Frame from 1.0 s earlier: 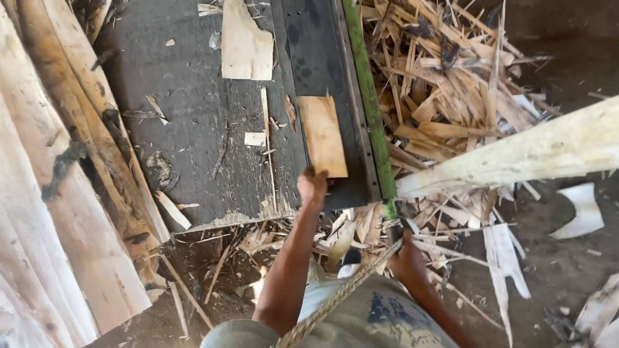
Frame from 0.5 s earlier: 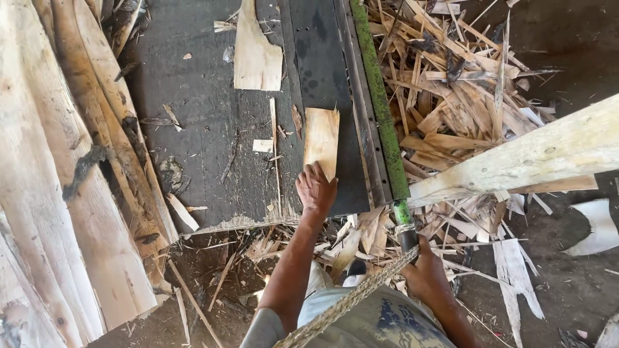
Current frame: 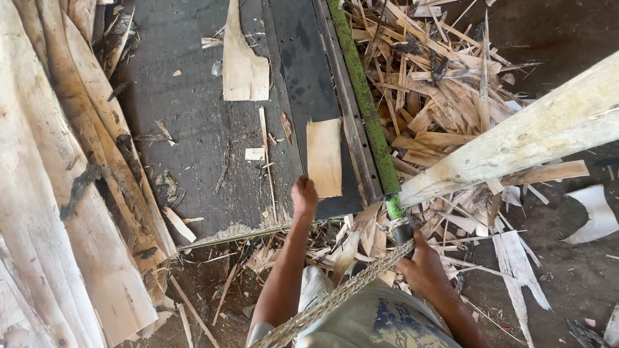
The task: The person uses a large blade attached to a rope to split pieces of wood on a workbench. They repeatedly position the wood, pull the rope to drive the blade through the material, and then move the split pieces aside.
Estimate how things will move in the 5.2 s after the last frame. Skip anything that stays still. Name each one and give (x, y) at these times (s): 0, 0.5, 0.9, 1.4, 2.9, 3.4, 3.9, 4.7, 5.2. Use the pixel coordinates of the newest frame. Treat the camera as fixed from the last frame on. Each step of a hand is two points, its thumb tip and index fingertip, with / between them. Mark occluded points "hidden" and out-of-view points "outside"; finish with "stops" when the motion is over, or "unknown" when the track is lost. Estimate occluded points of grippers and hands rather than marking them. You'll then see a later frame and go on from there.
small rectangular veneer piece: (324, 158) (336, 150) (337, 150) (308, 187) (287, 179) (272, 235) outside hidden hidden
green cutting blade with lever handle: (362, 102) (360, 109) (352, 118) (354, 122) (348, 114) (349, 68) hidden hidden hidden
braided rope: (337, 295) (366, 299) (315, 311) (296, 326) (331, 309) hidden hidden hidden hidden
long veneer sheet with dark knot: (60, 198) (60, 198) (60, 198) (60, 198) (60, 198) (60, 198) (60, 198) (57, 189) (33, 195)
left hand: (305, 178)/(309, 176) (336, 170)/(323, 165) (337, 171)/(323, 166) (290, 203)/(284, 191) (268, 191)/(263, 186) (256, 259)/(251, 245) outside (41, 298)/(29, 295) (52, 297)/(50, 296)
right hand: (398, 261)/(410, 230) (408, 261)/(419, 230) (388, 259)/(397, 239) (395, 262)/(403, 236) (396, 262)/(409, 242) unknown

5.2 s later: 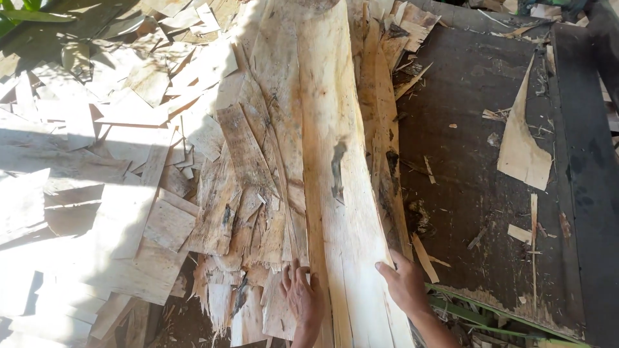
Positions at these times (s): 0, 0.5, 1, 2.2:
long veneer sheet with dark knot: (343, 179) (427, 179) (450, 169) (450, 169)
long thin wood strip: (274, 145) (274, 145) (274, 145) (240, 180)
brown veneer scrap: (247, 150) (247, 150) (247, 150) (268, 162)
left hand: (312, 274)/(307, 272) (336, 272)/(330, 251) (314, 275)/(303, 253) (248, 212)/(239, 189)
right hand: (379, 265)/(387, 255) (461, 261)/(473, 256) (434, 270)/(441, 253) (337, 214)/(337, 208)

